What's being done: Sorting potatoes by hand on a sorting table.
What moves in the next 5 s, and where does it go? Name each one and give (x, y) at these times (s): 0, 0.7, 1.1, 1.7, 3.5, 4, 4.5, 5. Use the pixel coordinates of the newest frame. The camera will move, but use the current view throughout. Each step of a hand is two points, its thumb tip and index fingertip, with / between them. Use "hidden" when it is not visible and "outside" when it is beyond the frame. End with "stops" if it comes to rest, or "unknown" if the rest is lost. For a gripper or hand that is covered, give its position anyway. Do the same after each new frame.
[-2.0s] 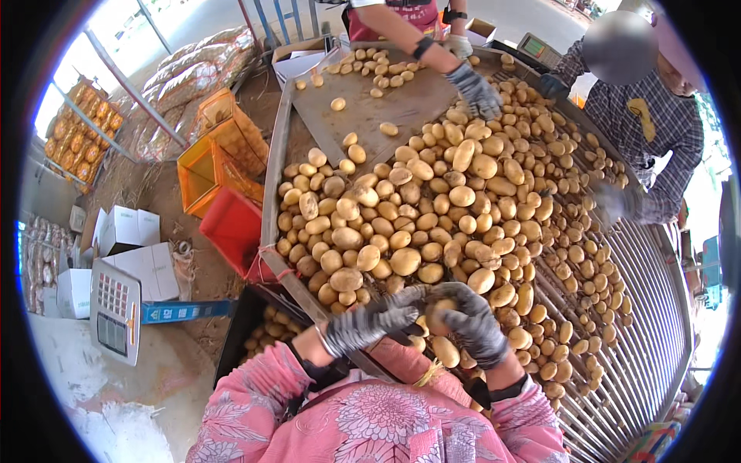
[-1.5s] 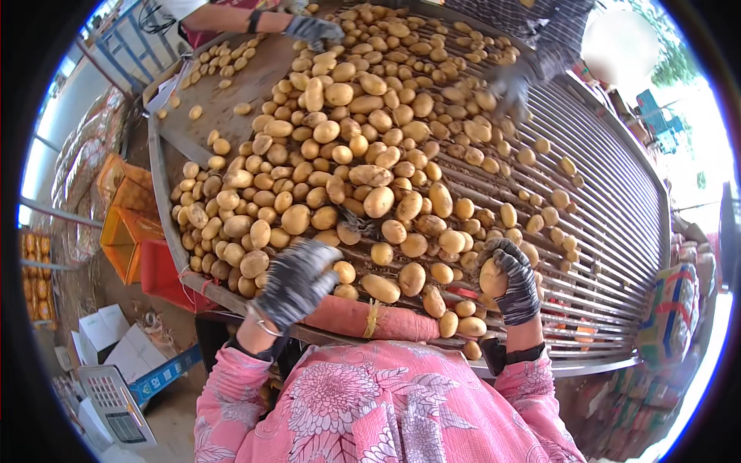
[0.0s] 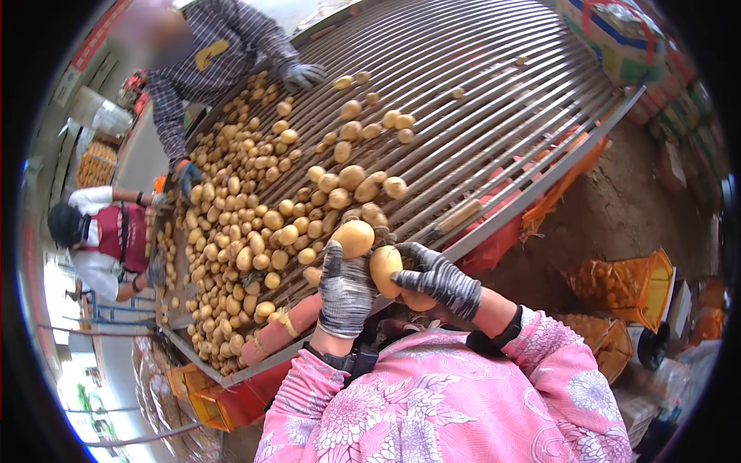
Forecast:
handful of large yellow potatoes: (396, 280) (541, 300) (651, 289) hidden hidden hidden hidden hidden
round yellow potato: (353, 238) (431, 245) (374, 290) (273, 345) (293, 325) hidden hidden hidden
left hand: (325, 242)/(368, 231) (417, 235)/(441, 231) (357, 276)/(374, 265) (264, 352)/(270, 321) (293, 328)/(289, 319) (269, 367)/(263, 360) (251, 368)/(246, 364) (252, 366)/(246, 362)
right hand: (390, 277)/(387, 252) (555, 298)/(544, 281) (647, 291)/(649, 291) (558, 169)/(557, 167) (622, 209)/(621, 198) (275, 279)/(263, 274) (269, 278)/(248, 275) (240, 323)/(229, 325)

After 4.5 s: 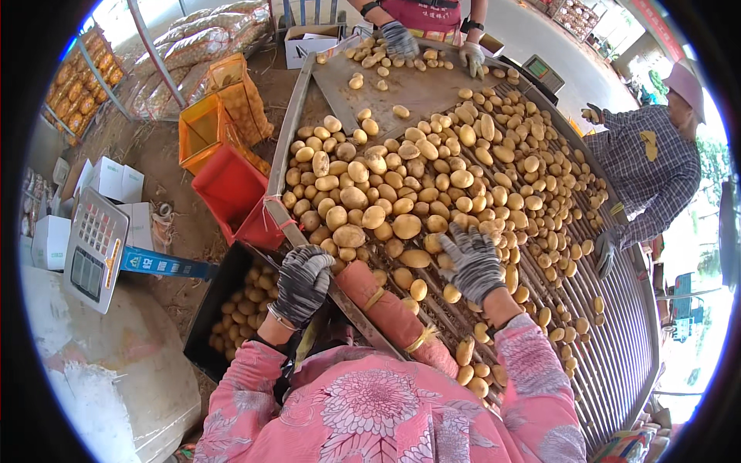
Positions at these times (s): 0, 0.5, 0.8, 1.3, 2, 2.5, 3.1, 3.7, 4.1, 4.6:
pair of oval potatoes: hidden hidden hidden (436, 261) (410, 267) (429, 282) (434, 293) (443, 283) (464, 282) (466, 288)
oval yellow potato: hidden hidden hidden hidden hidden hidden hidden (434, 239) (473, 259) (490, 256)
left hand: (326, 269)/(330, 261) (330, 272)/(335, 263) (327, 230)/(328, 214) (345, 246)/(348, 228) (367, 262)/(383, 242) (393, 291)/(411, 260) (382, 206)/(387, 189) (404, 254)/(413, 238) (447, 262)/(451, 251) (419, 161)/(415, 139)
right hand: (443, 270)/(442, 236) (377, 229)/(369, 208) (398, 267)/(396, 243) (444, 262)/(432, 244) (413, 259)/(396, 244) (437, 278)/(413, 272) (443, 290)/(420, 280) (450, 280)/(431, 267) (475, 277)/(457, 269) (481, 282)/(459, 270)

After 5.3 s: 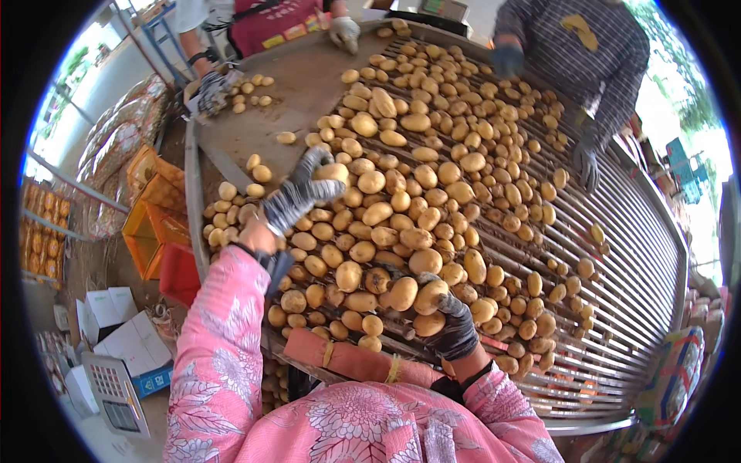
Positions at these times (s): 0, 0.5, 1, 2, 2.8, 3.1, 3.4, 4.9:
pair of oval potatoes: (431, 307) (440, 286) (266, 388) hidden hidden hidden hidden hidden
oblong yellow potato: (331, 175) (304, 297) (249, 354) hidden hidden hidden hidden hidden
left hand: (333, 186)/(329, 161) (282, 288)/(324, 281) (235, 354)/(251, 340) (275, 337)/(264, 322) (272, 246)/(252, 229) (332, 304)/(327, 266) (291, 282)/(297, 264) (244, 241)/(232, 230)
right hand: (441, 299)/(416, 278) (422, 292)/(430, 268) (285, 410)/(258, 392) (384, 355)/(377, 333) (369, 343)/(361, 313) (372, 346)/(361, 316) (372, 348)/(363, 318) (366, 342)/(357, 315)

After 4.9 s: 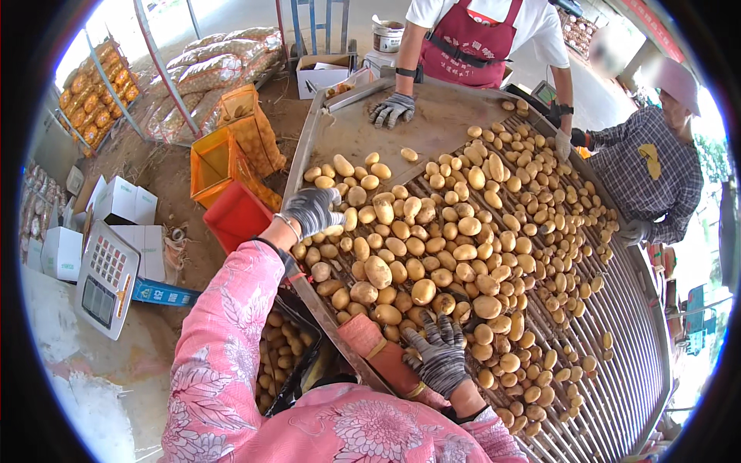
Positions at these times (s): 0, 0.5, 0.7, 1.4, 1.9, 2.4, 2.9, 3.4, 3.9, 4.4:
handful of yellow potatoes: hidden hidden (378, 222) (381, 346) (430, 372) (449, 382) (410, 384) (405, 399) (403, 394) (409, 388)
left hand: (344, 221)/(335, 206) (387, 220)/(391, 204) (380, 224)/(378, 211) (396, 331)/(406, 336) (428, 392)/(444, 365) (448, 401)/(458, 379) (414, 367)/(433, 364) (391, 378)/(421, 378) (389, 372)/(422, 365) (391, 367)/(426, 365)
right hand: (406, 356)/(410, 330) (404, 356)/(408, 328) (405, 358)/(410, 329) (402, 321)/(403, 290) (449, 390)/(453, 366) (504, 403)/(513, 387) (474, 377)/(484, 358) (474, 352)/(474, 343) (438, 394)/(445, 381) (545, 400)/(560, 389)

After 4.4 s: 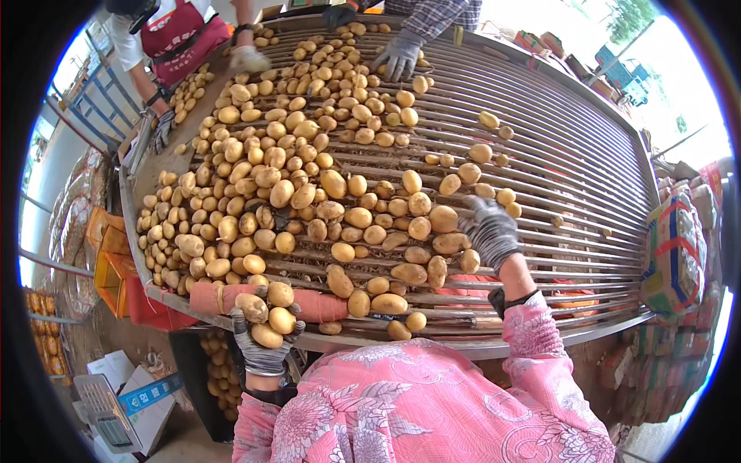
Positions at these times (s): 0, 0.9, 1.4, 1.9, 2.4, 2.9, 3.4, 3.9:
handful of yellow potatoes: (267, 316) (271, 314) (268, 315) (271, 315) (275, 314) (208, 362) hidden hidden
handful of large tan potatoes: hidden hidden (467, 210) (418, 212) (415, 191) (394, 220) (298, 271) (253, 319)
left hand: (231, 309)/(263, 286) (233, 310)/(264, 286) (231, 311)/(264, 288) (233, 311)/(265, 286) (236, 311)/(271, 284) (188, 364)/(202, 348) (197, 369)/(194, 358) (255, 318)/(261, 280)
right hand: (453, 225)/(463, 202) (401, 233)/(408, 203) (466, 202)/(459, 195) (420, 221)/(417, 196) (408, 205)/(406, 177) (421, 193)/(398, 193) (298, 269)/(282, 249) (241, 327)/(238, 288)

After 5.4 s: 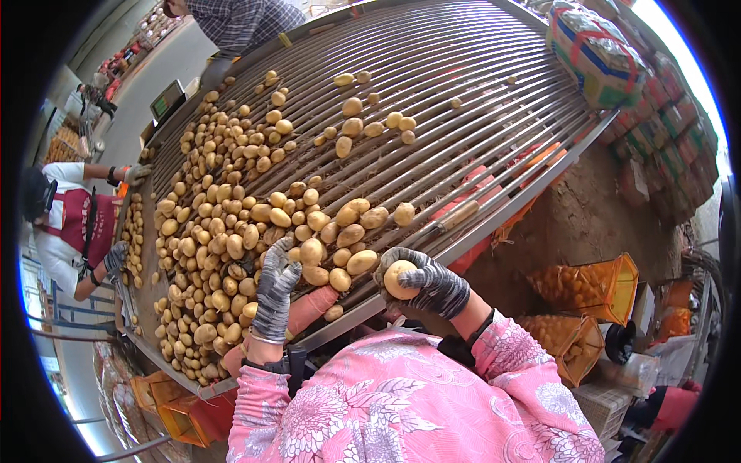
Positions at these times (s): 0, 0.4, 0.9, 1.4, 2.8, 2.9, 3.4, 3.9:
large round potato: (402, 279) (416, 267) (413, 268) (280, 326) hidden hidden hidden hidden
oval golden potato: hidden hidden hidden hidden (295, 230) (271, 304) (239, 364) (241, 362)
left hand: (295, 263)/(291, 243) (315, 279)/(324, 275) (304, 296)/(309, 290) (264, 321)/(273, 306) (247, 321)/(260, 301) (250, 316)/(263, 297) (243, 355)/(229, 355) (246, 355)/(231, 356)
right hand: (405, 272)/(385, 265) (415, 259)/(398, 256) (414, 253)/(401, 245) (338, 272)/(324, 237) (300, 241)/(284, 231) (284, 295)/(255, 280) (267, 275)/(240, 276) (204, 193)/(191, 186)

